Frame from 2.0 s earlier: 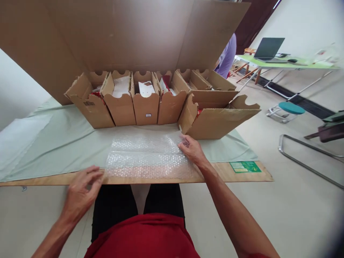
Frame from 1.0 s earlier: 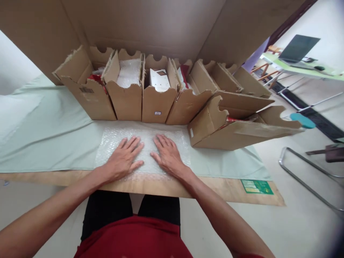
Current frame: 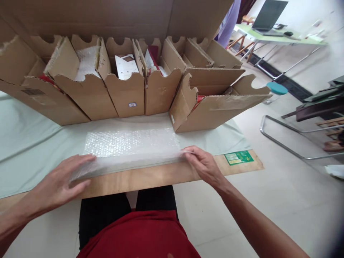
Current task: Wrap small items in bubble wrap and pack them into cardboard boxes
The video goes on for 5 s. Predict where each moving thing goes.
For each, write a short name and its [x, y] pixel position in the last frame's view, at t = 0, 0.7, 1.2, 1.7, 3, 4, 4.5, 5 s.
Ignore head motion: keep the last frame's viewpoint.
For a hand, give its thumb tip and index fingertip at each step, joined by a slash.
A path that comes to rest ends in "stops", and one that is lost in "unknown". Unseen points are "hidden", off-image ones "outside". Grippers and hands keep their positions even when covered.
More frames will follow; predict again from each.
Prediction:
clear bubble wrap sheet: [132, 152] [135, 150] [136, 155] [142, 174] [134, 150] [129, 146] [132, 154] [136, 147]
left hand: [89, 176]/[95, 158] [91, 160]/[88, 157] [89, 159]/[91, 150] [119, 119]/[125, 119] [124, 170]/[127, 161] [118, 161]/[119, 150] [124, 163]/[124, 155] [117, 161]/[114, 152]
right hand: [184, 152]/[179, 156] [180, 148]/[180, 136] [175, 148]/[175, 148] [155, 213]/[157, 184] [144, 174]/[143, 150] [141, 166]/[132, 161] [139, 157]/[135, 152] [141, 153]/[136, 147]

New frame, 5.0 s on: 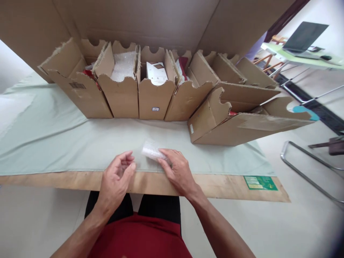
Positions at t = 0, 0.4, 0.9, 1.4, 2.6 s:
clear bubble wrap sheet: [154, 151] [149, 172] [223, 191] [326, 107] [239, 120]
taped cardboard box with red packets: [243, 120] [243, 120] [243, 120] [248, 127] [248, 127]
left hand: [135, 162]/[132, 152] [148, 174]/[138, 147] [190, 175]/[199, 139] [237, 134]/[246, 136] [229, 144]/[246, 142]
right hand: [159, 159]/[154, 152] [161, 188]/[163, 157] [238, 191]/[233, 187] outside [247, 117]/[238, 117]

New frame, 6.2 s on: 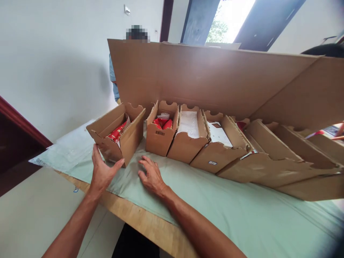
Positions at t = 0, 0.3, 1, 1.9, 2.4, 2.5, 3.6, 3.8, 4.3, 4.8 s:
cardboard box with dark red and white packets: [250, 154] [250, 154] [250, 154] [250, 154] [250, 154] [250, 154] [250, 154] [250, 154] [248, 160] [236, 155]
right hand: [140, 173]/[137, 162] [140, 172]/[136, 167] [141, 172]/[137, 168] [153, 161]/[155, 151] [172, 168]/[175, 156] [181, 170]/[184, 159] [204, 179]/[208, 166] [213, 180]/[212, 173] [245, 183]/[248, 176] [245, 183]/[247, 177]

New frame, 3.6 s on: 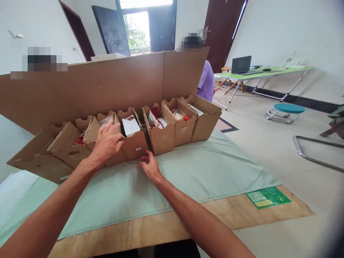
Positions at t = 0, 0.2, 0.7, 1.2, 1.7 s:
left hand: [122, 138]/[124, 140] [121, 139]/[123, 138] [151, 132]/[153, 129] [140, 169]/[144, 158] [132, 183]/[130, 172]
right hand: [140, 162]/[143, 150] [144, 159]/[144, 154] [166, 148]/[169, 141] [167, 147]/[169, 142] [154, 157]/[153, 154]

